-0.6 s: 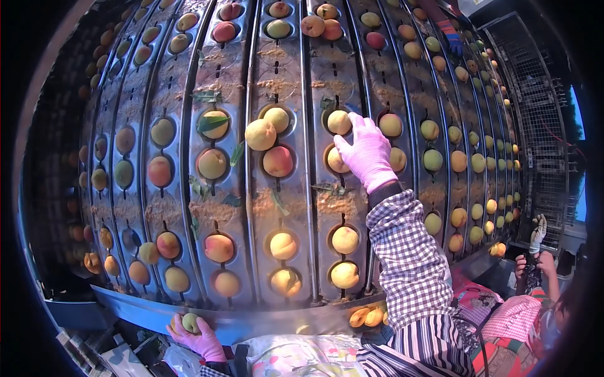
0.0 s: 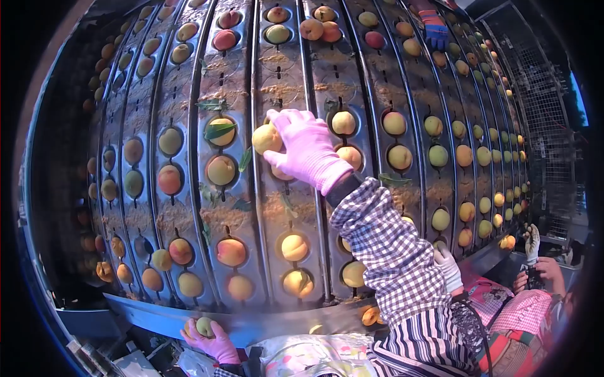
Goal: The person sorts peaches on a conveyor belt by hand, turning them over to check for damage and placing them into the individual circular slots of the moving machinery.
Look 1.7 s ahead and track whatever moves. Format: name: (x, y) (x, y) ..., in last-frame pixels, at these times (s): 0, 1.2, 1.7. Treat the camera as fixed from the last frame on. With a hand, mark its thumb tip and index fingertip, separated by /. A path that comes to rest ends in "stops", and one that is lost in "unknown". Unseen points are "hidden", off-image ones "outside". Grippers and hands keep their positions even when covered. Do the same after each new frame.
small green peach: (205, 327) (333, 371) hidden
yellow peach: (267, 139) (330, 363) hidden
left hand: (212, 324)/(189, 321) (336, 374)/(336, 362) outside/(377, 366)
right hand: (275, 151)/(276, 115) outside/(338, 364) (363, 376)/(355, 366)

